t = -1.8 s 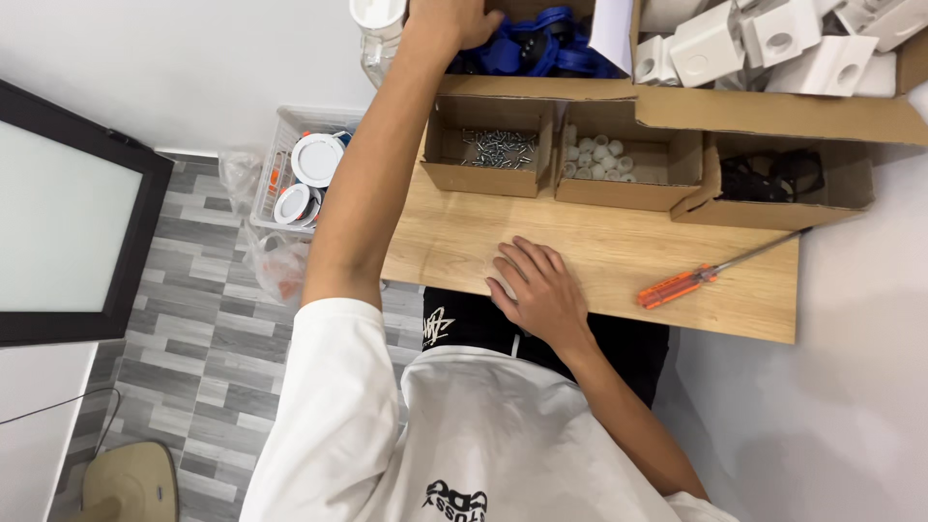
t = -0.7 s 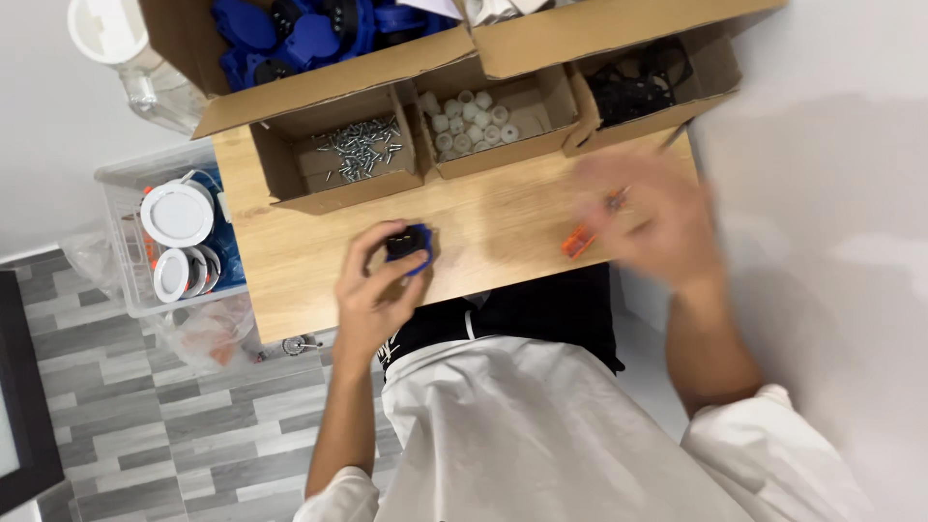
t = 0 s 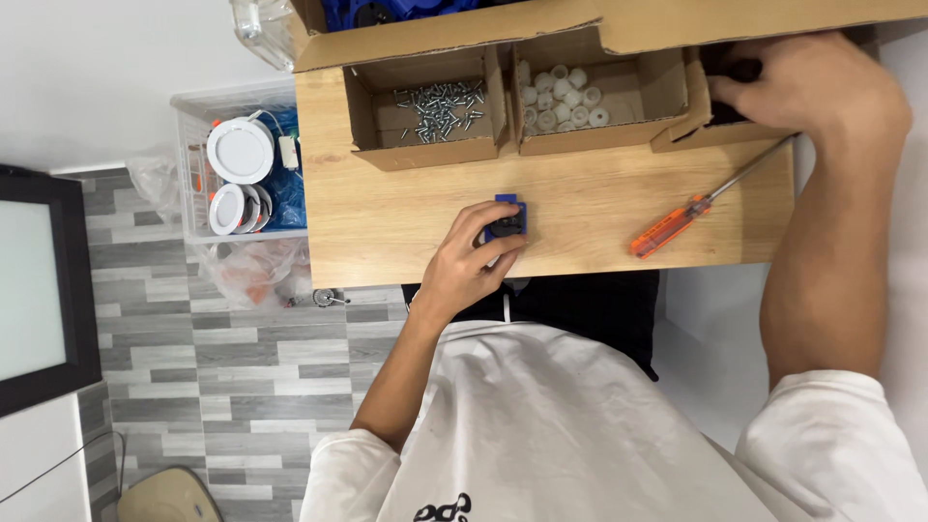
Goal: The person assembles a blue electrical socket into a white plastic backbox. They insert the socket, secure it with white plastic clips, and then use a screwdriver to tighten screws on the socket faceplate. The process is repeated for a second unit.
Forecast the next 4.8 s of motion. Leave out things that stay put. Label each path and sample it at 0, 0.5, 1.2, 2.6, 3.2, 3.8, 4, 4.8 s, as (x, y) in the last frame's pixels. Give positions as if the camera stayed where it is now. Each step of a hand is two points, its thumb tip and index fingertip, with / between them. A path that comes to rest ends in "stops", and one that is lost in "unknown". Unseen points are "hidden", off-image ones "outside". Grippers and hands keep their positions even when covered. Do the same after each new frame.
blue socket with black back: (506, 220) (507, 219) (514, 228) (535, 223) stops
black rubber gasket: hidden hidden (793, 70) (542, 266) (540, 225) stops
left hand: (519, 242)/(522, 241) (520, 241)/(512, 242) (533, 252)/(514, 216) (520, 257)/(527, 261) (522, 243)/(534, 238) stops
right hand: (711, 87)/(720, 77) (737, 105)/(719, 88) (770, 67)/(778, 54) (553, 258)/(555, 259) (556, 242)/(552, 244) (559, 237)/(553, 235) stops

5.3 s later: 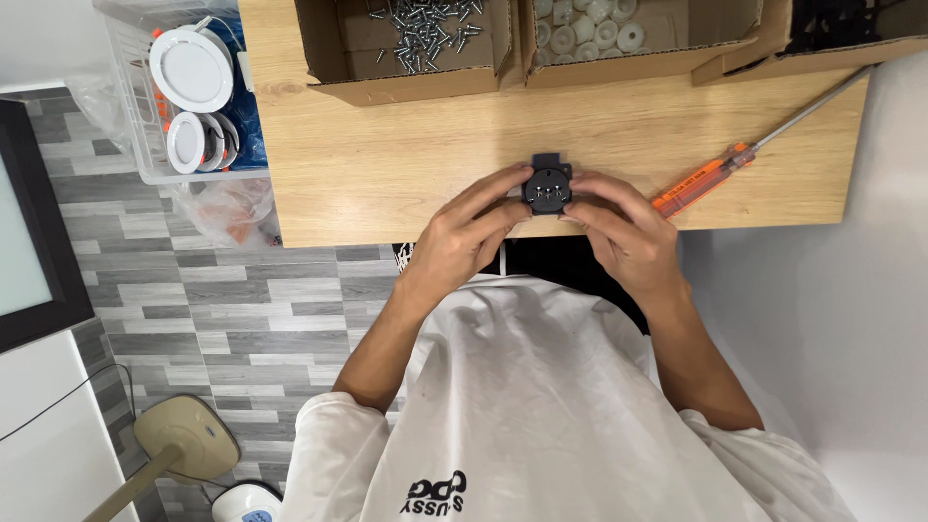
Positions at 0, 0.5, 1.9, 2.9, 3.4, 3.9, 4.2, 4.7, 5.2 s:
blue socket with black back: (548, 186) (543, 188) (541, 197) (523, 187) (514, 169) (504, 167) (481, 163) (502, 202) (532, 199)
black rubber gasket: (548, 188) (543, 190) (541, 194) (522, 183) (514, 166) (504, 165) (481, 161) hidden hidden
white plastic backbox: hidden hidden hidden hidden hidden hidden (586, 167) (532, 193) (528, 200)
left hand: (519, 209)/(532, 214) (542, 217)/(527, 213) (523, 193)/(523, 174) (537, 219)/(524, 148) (503, 201)/(499, 129) (481, 185)/(486, 123) (465, 184)/(455, 112) (518, 242)/(498, 170) (540, 235)/(540, 178)
right hand: (568, 204)/(563, 209) (574, 210)/(561, 207) (560, 178)/(567, 182) (697, 50)/(732, 17) outside unknown

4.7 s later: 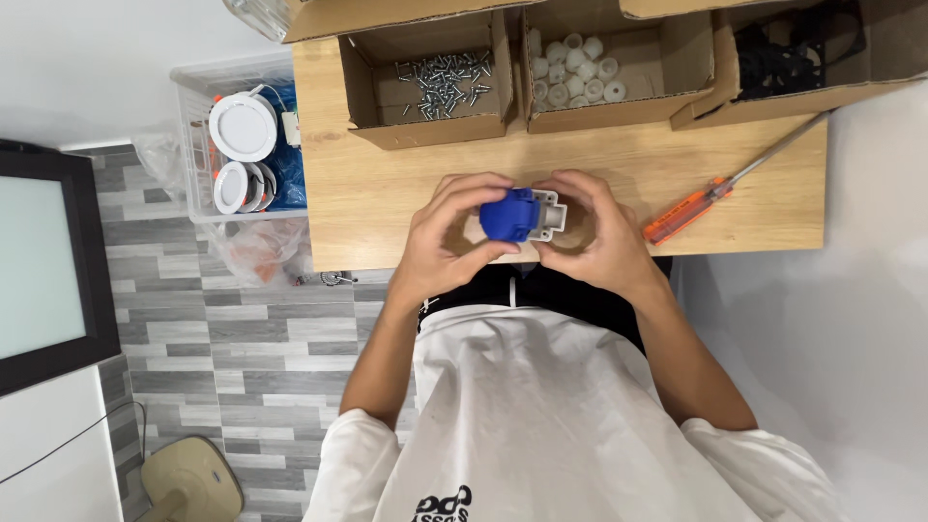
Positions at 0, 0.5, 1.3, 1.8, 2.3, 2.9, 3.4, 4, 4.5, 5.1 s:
blue socket with black back: (509, 216) (536, 218) (535, 221) (534, 219) (536, 220) (535, 222) (535, 222) (532, 221) (530, 223) (529, 241)
small white plastic plug: hidden hidden hidden hidden hidden hidden (536, 74) (589, 220) (572, 227) (571, 233)
left hand: (524, 254)/(506, 191) (543, 248)/(542, 198) (547, 250)/(545, 206) (544, 242)/(539, 210) (550, 247)/(537, 214) (545, 251)/(539, 206) (544, 249)/(538, 201) (543, 249)/(529, 184) (546, 252)/(529, 189) (546, 253)/(530, 213)
right hand: (535, 248)/(556, 173) (540, 249)/(559, 174) (537, 254)/(556, 182) (536, 247)/(554, 186) (570, 87)/(568, 57) (544, 55)/(542, 42) (533, 91)/(533, 62) (585, 233)/(592, 210) (572, 233)/(576, 222) (570, 234)/(573, 221)

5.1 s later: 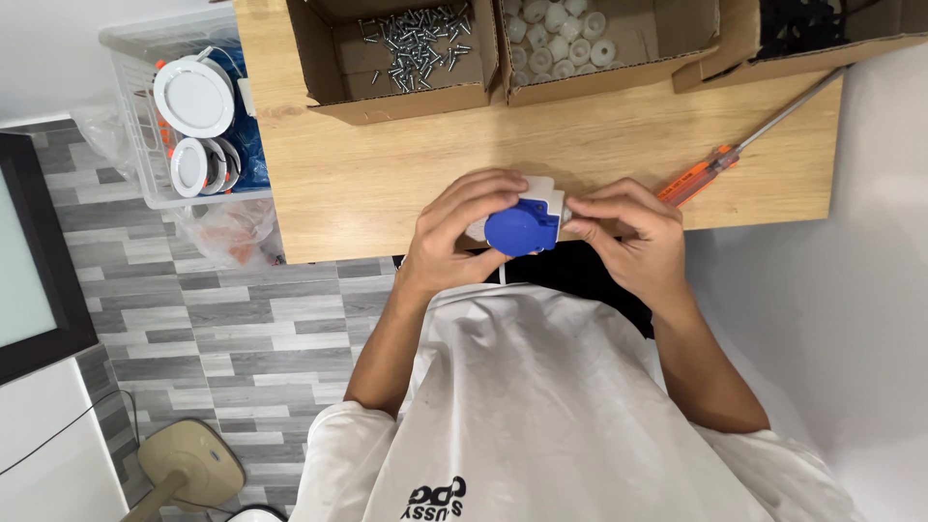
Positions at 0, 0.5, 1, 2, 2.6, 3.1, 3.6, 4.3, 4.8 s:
blue socket with black back: (521, 229) (533, 260) (511, 252) (537, 240) (514, 209) stops
white plastic backbox: (523, 203) (537, 220) (522, 220) (537, 200) (506, 212) stops
orange-handled screwdriver: (732, 152) (732, 152) (732, 152) (732, 152) (735, 150) (703, 112) (670, 72) (490, 44) (499, 38)
left hand: (540, 241)/(522, 197) (538, 256)/(533, 232) (531, 254)/(510, 219) (530, 234)/(540, 225) (535, 234)/(504, 176) (535, 237)/(504, 176) (531, 236)/(504, 174) (533, 232)/(515, 176) (534, 230)/(516, 175)
right hand: (564, 215)/(568, 200) (576, 212)/(572, 214) (572, 237)/(569, 202) (570, 173)/(575, 237) (691, 210)/(655, 182) (732, 204)/(728, 185) (791, 105)/(772, 74) (521, 70)/(537, 56) (540, 62)/(554, 49)

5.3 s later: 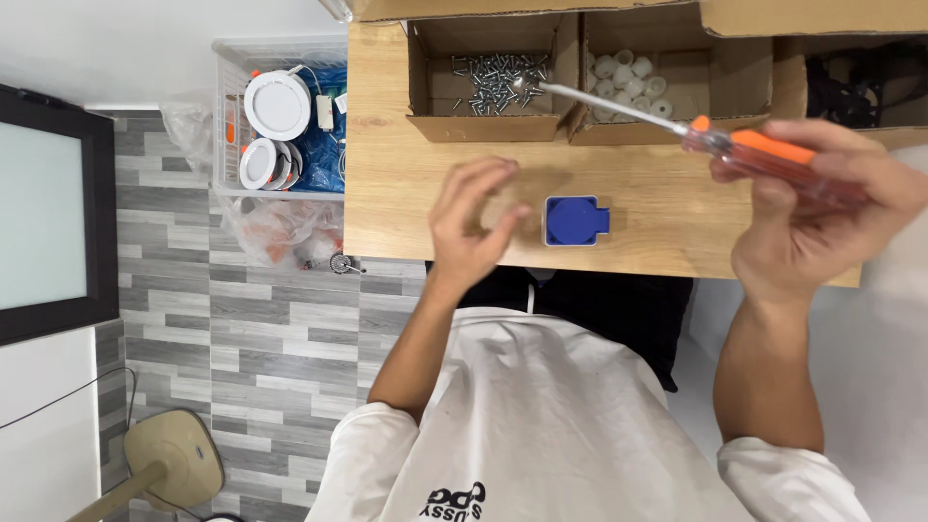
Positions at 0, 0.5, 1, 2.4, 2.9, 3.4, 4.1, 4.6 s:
orange-handled screwdriver: (696, 135) (708, 206) (697, 220) (734, 230) (730, 173) (672, 171) (657, 163) (658, 169)
small metal screw: (519, 84) (518, 154) (496, 167) hidden (621, 205) (616, 202) stops
left hand: (529, 204)/(514, 169) (527, 158)/(517, 133) (497, 173)/(501, 157) (555, 220)/(557, 213) (617, 262)/(608, 192) (618, 257)/(602, 198) (612, 254)/(599, 199) (612, 253)/(600, 197)
right hand: (774, 182)/(832, 164) (815, 259)/(863, 239) (802, 265)/(850, 246) (885, 289)/(836, 239) (815, 159)/outside (699, 160)/(759, 61) (622, 131)/(711, 74) (687, 159)/(696, 64)

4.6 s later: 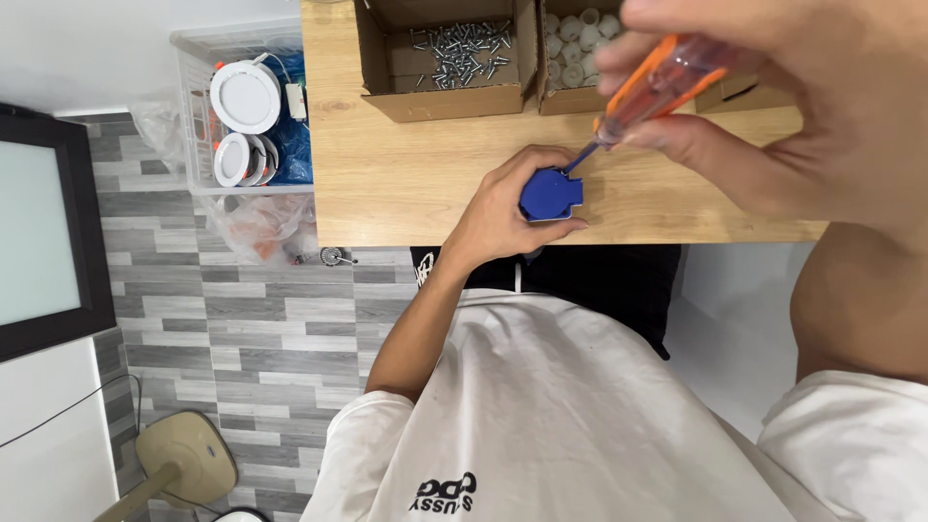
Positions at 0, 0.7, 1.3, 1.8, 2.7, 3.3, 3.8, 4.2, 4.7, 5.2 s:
orange-handled screwdriver: (609, 132) (600, 143) (607, 142) (607, 151) (604, 149) (595, 143) (592, 143) (600, 146) stops
right hand: (640, 118)/(636, 12) (609, 112)/(603, 32) (569, 123)/(625, 31) (660, 152)/(605, 63) (630, 128)/(608, 52) (552, 126)/(605, 32) (602, 145)/(617, 45) (545, 118)/(607, 46) (632, 157)/(613, 44) (553, 130)/(621, 87)

